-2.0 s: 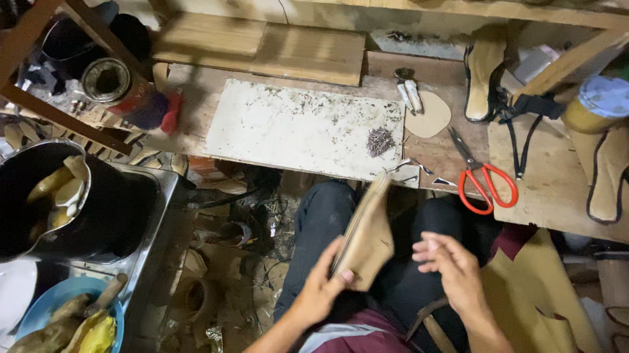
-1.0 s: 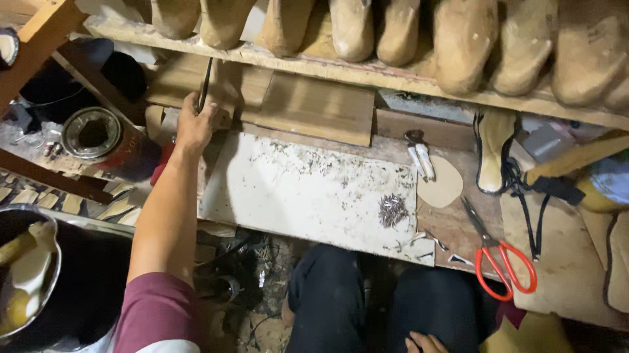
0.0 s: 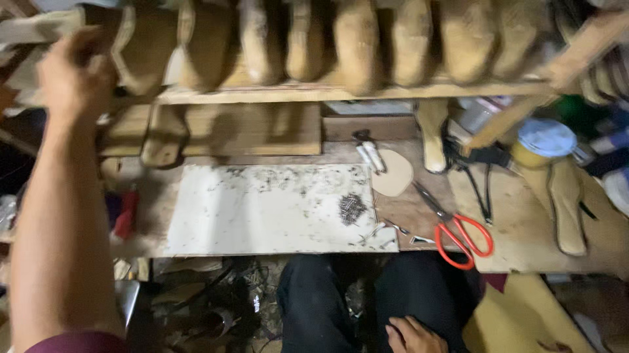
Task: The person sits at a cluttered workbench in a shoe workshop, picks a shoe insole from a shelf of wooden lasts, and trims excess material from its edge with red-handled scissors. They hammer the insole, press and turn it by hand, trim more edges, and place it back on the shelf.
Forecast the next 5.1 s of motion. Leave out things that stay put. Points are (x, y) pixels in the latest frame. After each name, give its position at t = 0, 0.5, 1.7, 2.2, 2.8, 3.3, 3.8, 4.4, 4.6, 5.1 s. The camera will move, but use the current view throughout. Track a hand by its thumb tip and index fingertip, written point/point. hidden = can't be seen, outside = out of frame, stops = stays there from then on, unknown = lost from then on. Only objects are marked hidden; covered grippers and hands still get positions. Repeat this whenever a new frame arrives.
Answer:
wooden shoe last marked 191: (88, 44) hidden (344, 311) (346, 311) (362, 304) (362, 308) (361, 307) (349, 305) (353, 302) (360, 309)
tan insole with black edging: (567, 208) (567, 208) (567, 208) (567, 208) (567, 208) (567, 208) (594, 225) (404, 315) (402, 306) (377, 297)
right hand: (389, 326)/(390, 314) (388, 344)/(391, 334) outside outside outside (560, 295)/(579, 283) outside (374, 315)/(371, 299) (394, 322)/(394, 304) (364, 313)/(357, 298)

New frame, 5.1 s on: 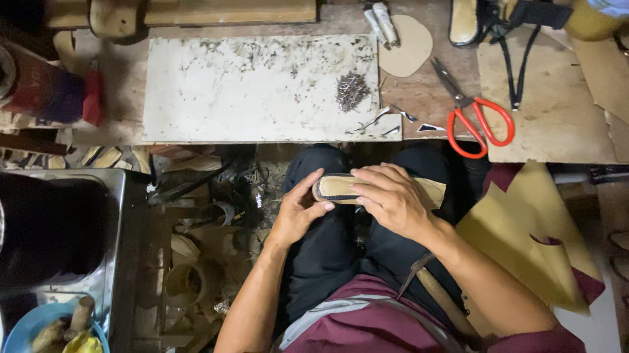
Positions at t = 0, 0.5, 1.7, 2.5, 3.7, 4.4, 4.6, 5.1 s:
wooden shoe last marked 191: (359, 199) (354, 200) (363, 211) (362, 212) (358, 204) (370, 204) stops
tan insole with black edging: (378, 189) (373, 188) (371, 230) (370, 234) (367, 196) (373, 196) stops
left hand: (331, 207)/(322, 172) (331, 205)/(323, 170) (309, 233)/(301, 210) (305, 234)/(299, 208) (333, 191)/(325, 179) stops
right hand: (363, 203)/(356, 188) (358, 202)/(350, 187) (424, 235)/(427, 213) (427, 242)/(433, 219) (365, 201)/(367, 189) (362, 87)/(365, 84) (362, 89)/(366, 86) (376, 70)/(376, 72)

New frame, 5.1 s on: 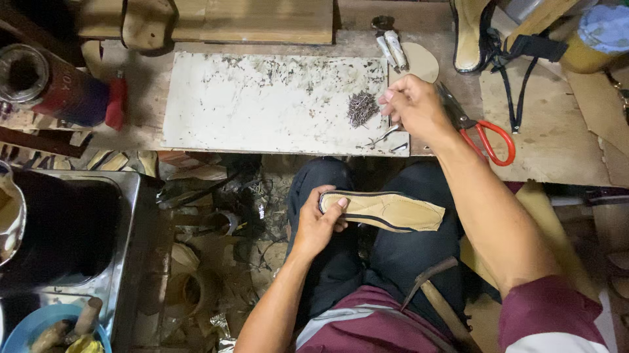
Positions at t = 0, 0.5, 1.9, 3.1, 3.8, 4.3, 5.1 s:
wooden shoe last marked 191: (378, 218) (373, 219) (398, 209) (376, 220) (380, 215) (378, 220) (408, 237)
tan insole with black edging: (382, 210) (377, 209) (403, 206) (384, 208) (389, 206) (381, 209) (422, 252)
wooden-handled cobbler's hammer: (438, 301) (438, 301) (438, 301) (401, 248) (372, 229) (407, 261) (443, 312)
left hand: (343, 200)/(337, 190) (344, 198)/(337, 189) (339, 207)/(337, 191) (342, 199)/(335, 187) (340, 200)/(338, 186) (341, 199)/(335, 189) (369, 273)/(361, 251)
right hand: (387, 93)/(387, 95) (350, 171)/(346, 166) (323, 201)/(330, 197) (386, 263)/(402, 226) (374, 254)/(379, 215) (409, 284)/(417, 256) (438, 259)/(454, 230)

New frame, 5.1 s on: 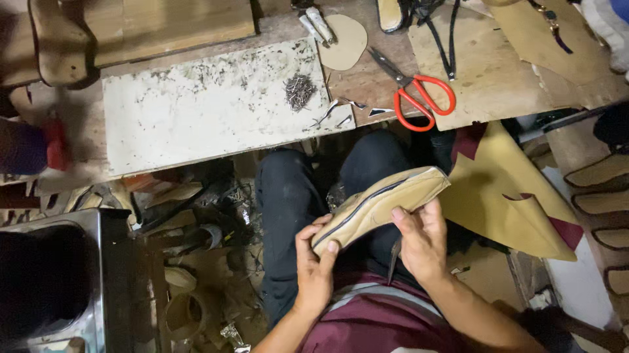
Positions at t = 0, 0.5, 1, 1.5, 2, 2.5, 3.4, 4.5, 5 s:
wooden shoe last marked 191: (366, 197) (363, 241) (348, 239) (348, 238) (339, 224) (337, 218) (341, 217) (356, 224) (352, 222)
tan insole with black edging: (381, 208) (364, 237) (348, 233) (347, 233) (339, 221) (337, 215) (341, 214) (355, 221) (351, 219)
left hand: (336, 241)/(326, 222) (362, 239)/(361, 208) (344, 218)/(345, 204) (342, 215)/(345, 205) (330, 187)/(336, 185) (328, 180)/(334, 180) (333, 179)/(338, 179) (362, 193)/(366, 181) (357, 194)/(363, 186)
right hand: (396, 211)/(408, 179) (362, 253)/(367, 225) (352, 237)/(356, 199) (352, 229)/(352, 205) (345, 137)/(346, 126) (309, 79)/(313, 78) (317, 81)/(320, 80) (377, 189)/(375, 188) (365, 189)/(370, 186)

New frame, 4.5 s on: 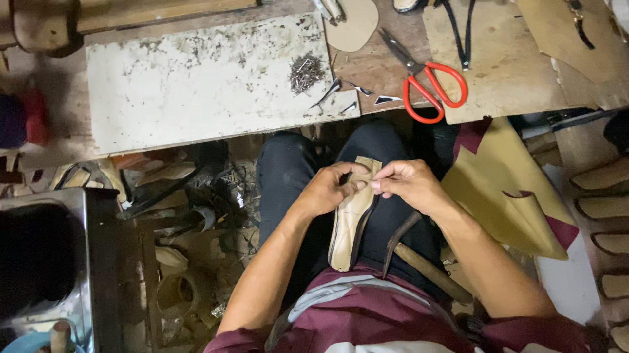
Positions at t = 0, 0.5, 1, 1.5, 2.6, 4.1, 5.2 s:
wooden shoe last marked 191: (354, 218) (350, 215) (354, 214) (353, 215) (351, 214) (348, 210) (311, 236)
tan insole with black edging: (353, 214) (348, 212) (353, 211) (352, 212) (350, 212) (356, 200) (294, 174)
wooden-handled cobbler's hammer: (419, 264) (419, 264) (406, 254) (392, 206) (415, 211) (420, 217) (420, 217)
left hand: (361, 186)/(366, 173) (356, 186)/(363, 179) (355, 184)/(359, 182) (356, 184)/(359, 183) (366, 192)/(356, 176) (375, 206)/(358, 166) (294, 189)/(297, 180)
right hand: (377, 182)/(375, 181) (364, 181)/(370, 179) (406, 276)/(407, 235) (394, 229)/(397, 202) (411, 231)/(419, 202) (426, 263)/(428, 238) (431, 109)/(435, 79)

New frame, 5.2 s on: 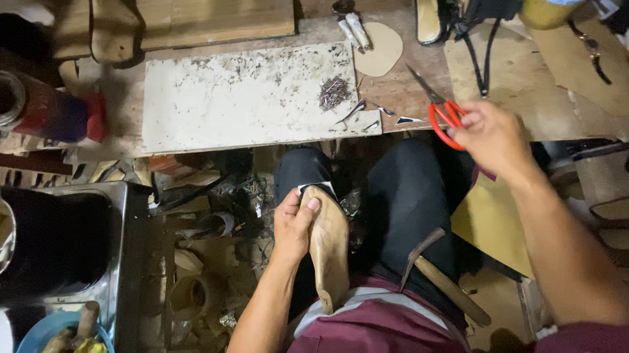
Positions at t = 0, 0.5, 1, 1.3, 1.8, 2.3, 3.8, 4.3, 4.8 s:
wooden shoe last marked 191: (328, 247) (334, 255) (339, 265) (340, 268) (353, 271) (356, 271) (276, 209) (274, 225) (270, 227)
tan insole with black edging: (316, 187) (317, 192) (324, 204) (329, 207) (349, 214) (354, 213) (343, 200) (348, 221) (344, 225)
red-handled scissors: (440, 108) (383, 252) (380, 258) (385, 260) (394, 254) (404, 248) (392, 249) (393, 257) (398, 261)
left hand: (315, 201)/(319, 193) (313, 207)/(319, 195) (316, 219)/(324, 209) (322, 223)/(328, 214) (339, 228)/(342, 218) (349, 229)/(353, 222) (330, 226)/(324, 205) (333, 248)/(329, 223) (329, 255)/(324, 230)
right hand: (450, 135)/(455, 109) (380, 272)/(391, 256) (372, 271)/(390, 260) (379, 269)/(397, 264) (387, 262)/(403, 255) (402, 258)/(413, 254) (381, 264)/(397, 253) (387, 267)/(402, 262) (393, 272)/(407, 268)

